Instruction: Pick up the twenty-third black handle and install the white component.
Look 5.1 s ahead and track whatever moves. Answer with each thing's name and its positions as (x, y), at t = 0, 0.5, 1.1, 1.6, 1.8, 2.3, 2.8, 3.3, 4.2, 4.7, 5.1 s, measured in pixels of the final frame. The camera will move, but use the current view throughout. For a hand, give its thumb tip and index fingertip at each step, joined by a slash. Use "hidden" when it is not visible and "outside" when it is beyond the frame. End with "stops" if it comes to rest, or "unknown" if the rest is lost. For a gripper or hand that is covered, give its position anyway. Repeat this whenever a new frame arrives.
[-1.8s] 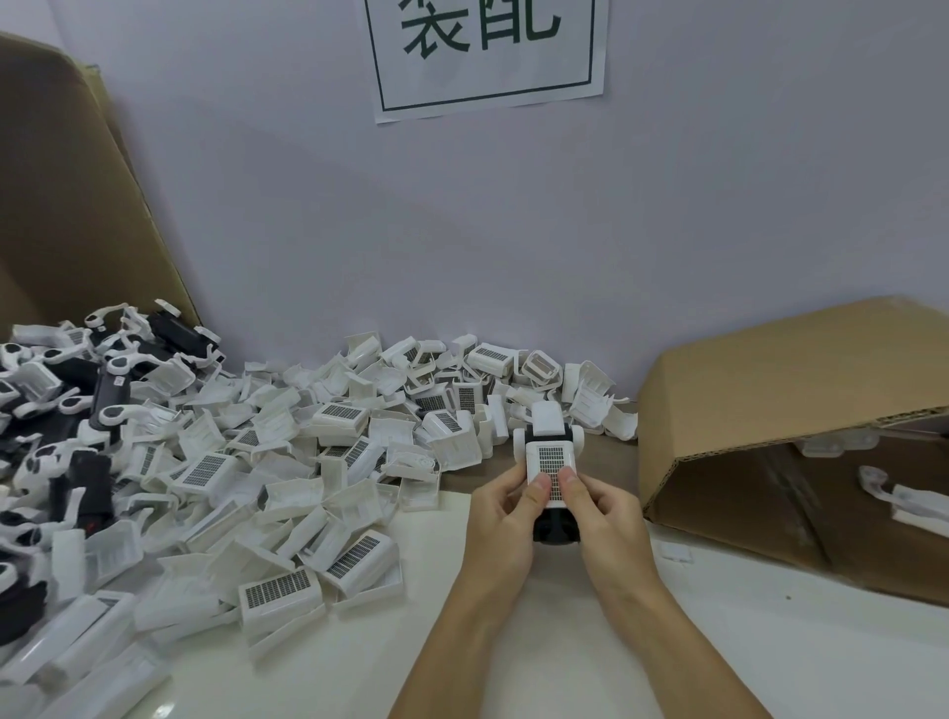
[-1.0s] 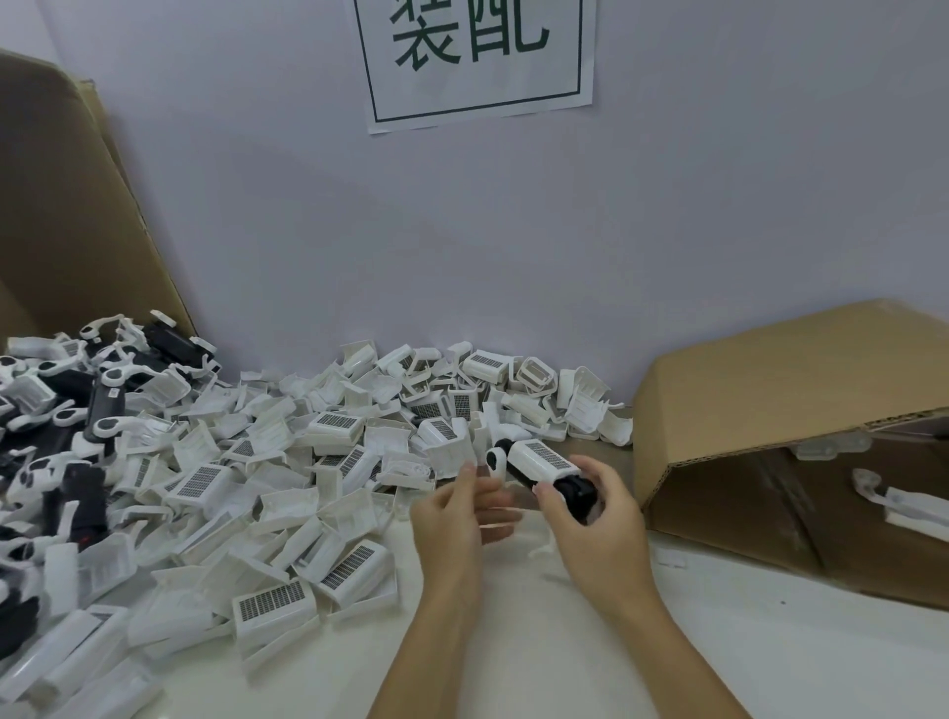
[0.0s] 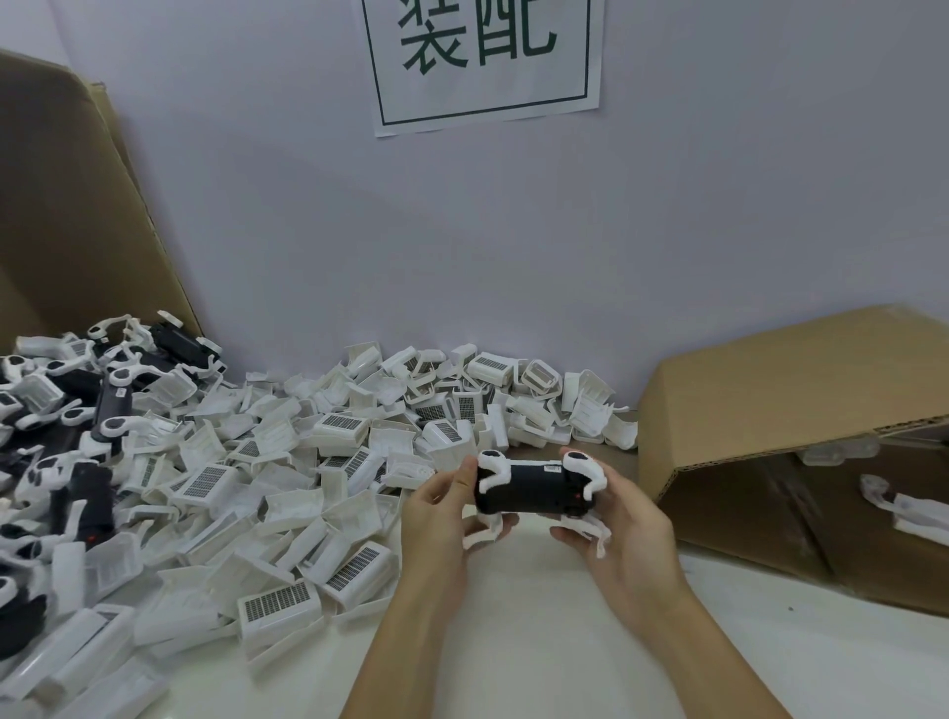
black toy body with white legs and grid cover: (534, 488) (520, 489) (519, 477) (435, 472) (416, 475) (463, 462) (458, 454) (491, 449) (560, 483) (919, 264) hidden
left hand: (476, 458)/(493, 479) (459, 448)/(473, 476) (500, 448)/(530, 471) (422, 447)/(471, 442) (411, 468)/(451, 447) (447, 433)/(473, 455) (455, 432)/(469, 456) (517, 451)/(493, 457) (462, 482)/(491, 472) (471, 493)/(496, 487) (482, 500)/(504, 494)
right hand: (595, 464)/(556, 459) (570, 472)/(539, 473) (527, 511)/(529, 472) (576, 501)/(559, 458) (570, 502)/(550, 463) (568, 506)/(542, 482) (568, 504)/(541, 480) (561, 505)/(537, 479) (580, 492)/(553, 500) (921, 288)/(864, 296) (557, 531)/(534, 506)

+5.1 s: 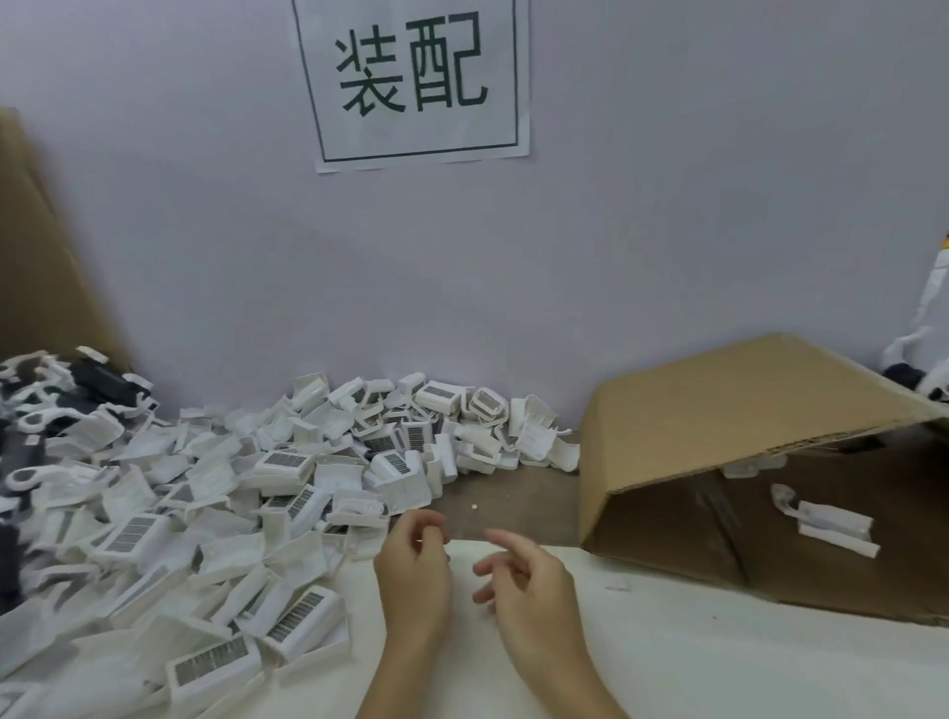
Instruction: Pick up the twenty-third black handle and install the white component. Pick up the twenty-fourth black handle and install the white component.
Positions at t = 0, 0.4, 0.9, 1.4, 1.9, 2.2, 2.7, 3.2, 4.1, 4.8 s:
black toy body with white legs: outside outside outside outside outside (85, 381) (431, 513) (490, 514) (461, 526) (462, 527)
left hand: (428, 533)/(449, 526) (445, 541)/(463, 536) (254, 448)/(265, 424) outside outside (125, 371)/(110, 361) (403, 495)/(398, 481) (463, 511)/(491, 523) (463, 511)/(480, 511) (470, 506)/(481, 519)
right hand: (501, 559)/(478, 536) (511, 560)/(485, 549) (511, 558)/(480, 556) (508, 566)/(475, 561) (510, 563)/(477, 562) (510, 562)/(475, 558) (498, 533)/(476, 518) (482, 547)/(493, 501) (443, 576)/(474, 520) (442, 576)/(477, 548)

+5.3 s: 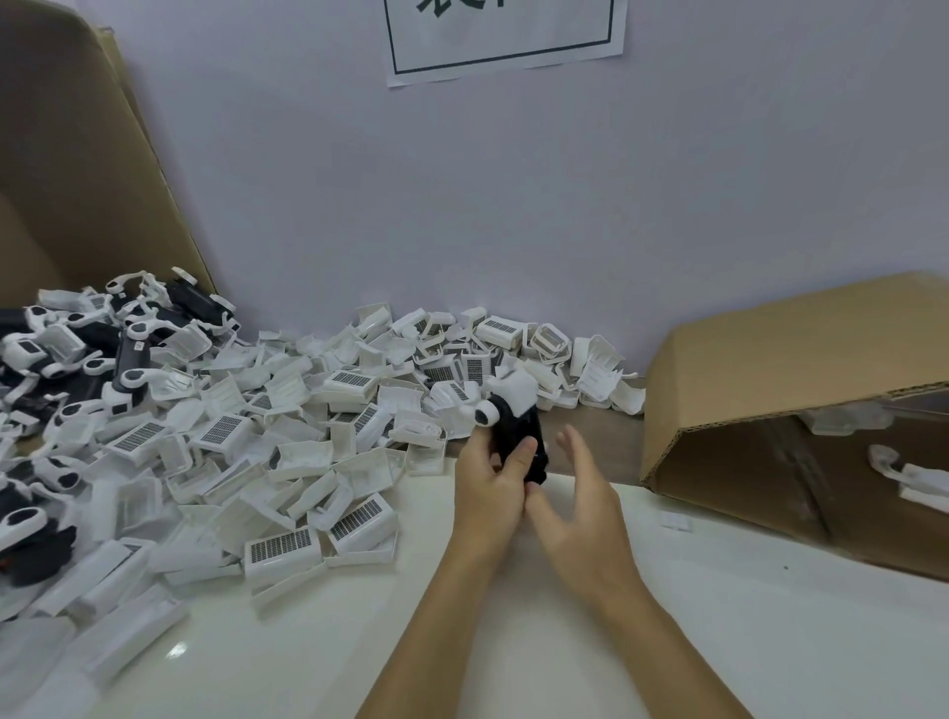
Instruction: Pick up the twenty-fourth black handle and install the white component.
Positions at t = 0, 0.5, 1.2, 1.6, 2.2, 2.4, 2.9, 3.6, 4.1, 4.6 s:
black toy body with white legs: (517, 434) (569, 461) (564, 447) (461, 440) (502, 442) (524, 441) (507, 438) (560, 464) (560, 465) (546, 466)
left hand: (526, 440)/(527, 420) (570, 487)/(588, 453) (558, 472)/(557, 435) (456, 437)/(473, 419) (481, 415)/(529, 426) (505, 424)/(543, 423) (494, 425)/(523, 426) (575, 459)/(579, 471) (579, 462)/(589, 463) (550, 443)/(563, 439)
right hand: (521, 482)/(558, 422) (540, 462)/(590, 415) (533, 458)/(593, 409) (574, 458)/(594, 412) (504, 500)/(525, 439) (503, 489)/(551, 438) (500, 490)/(538, 440) (549, 439)/(562, 434) (552, 429)/(571, 421) (554, 422)/(545, 425)

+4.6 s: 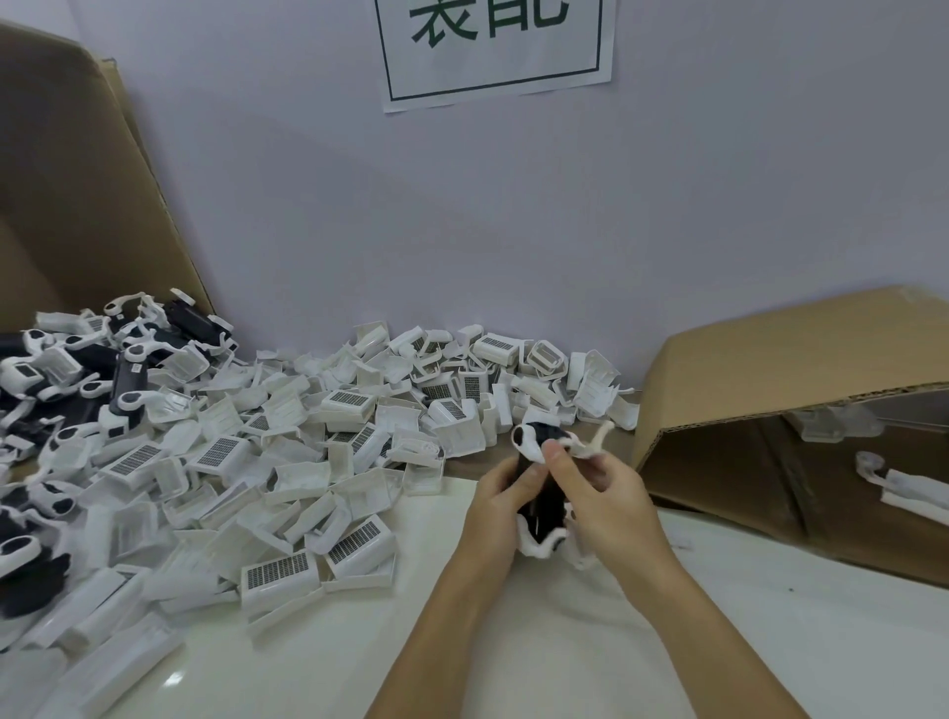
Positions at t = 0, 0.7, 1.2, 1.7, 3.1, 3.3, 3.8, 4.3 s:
black toy body with white legs: (544, 486) (508, 463) (519, 465) stops
left hand: (548, 463)/(561, 458) (491, 440)/(519, 442) (507, 443)/(529, 441) (511, 444)/(530, 444) (514, 447)/(530, 450) (512, 446)/(530, 449) (516, 446)/(530, 454) (507, 442)/(536, 458)
right hand: (551, 442)/(543, 444) (515, 501)/(505, 495) (525, 509)/(513, 496) (529, 507)/(515, 488) (529, 513)/(515, 491) (532, 517)/(515, 492) (532, 512)/(517, 487) (534, 495)/(525, 484)

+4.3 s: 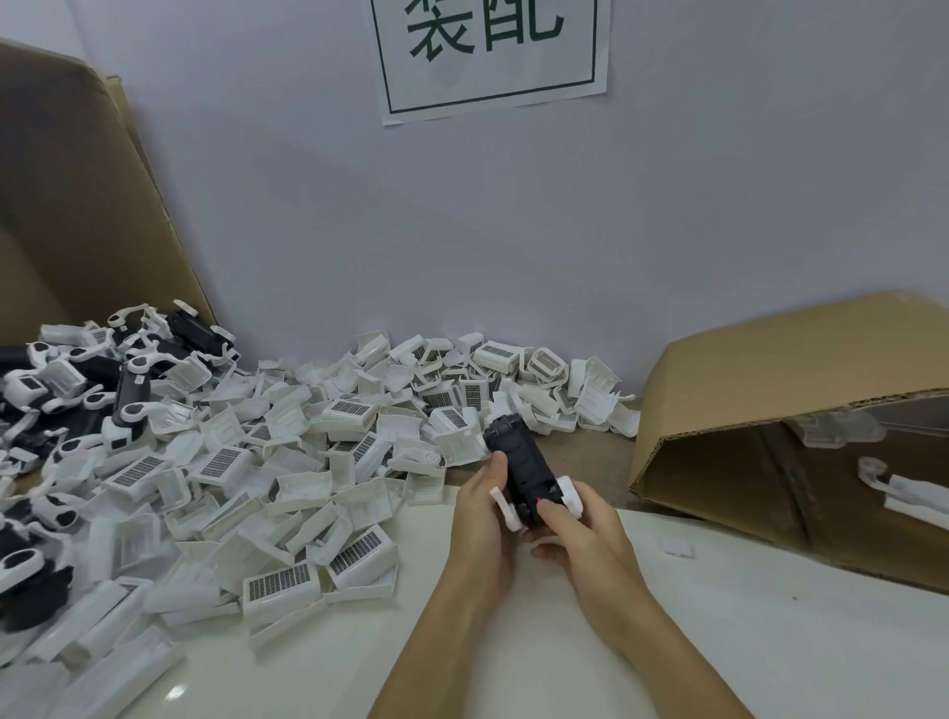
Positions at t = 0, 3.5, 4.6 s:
black toy body with white legs: (523, 468) (496, 475) (490, 468)
white cover with black grid: (362, 556) (585, 481) (592, 526)
left hand: (507, 450)/(536, 466) (477, 449)/(496, 448) (477, 444)/(497, 445)
right hand: (535, 503)/(525, 492) (583, 468)/(577, 449) (572, 528)/(596, 474)

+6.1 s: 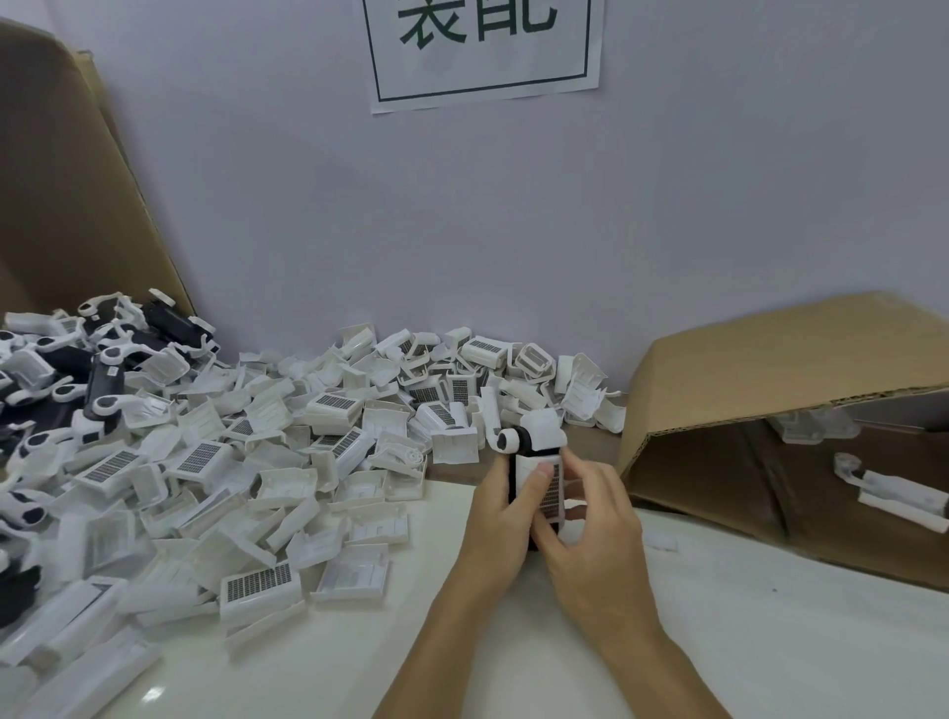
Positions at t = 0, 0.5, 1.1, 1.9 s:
black toy body with white legs: (534, 477) (530, 475) (561, 489) (561, 483)
white cover with black grid: (541, 488) (531, 478) (559, 495) (559, 486)
left hand: (545, 463)/(553, 440) (521, 447)/(542, 450) (548, 449)/(576, 468) (541, 451)/(562, 466)
right hand: (529, 503)/(553, 448) (544, 482)/(549, 456) (571, 458)/(536, 477) (563, 470)/(539, 469)

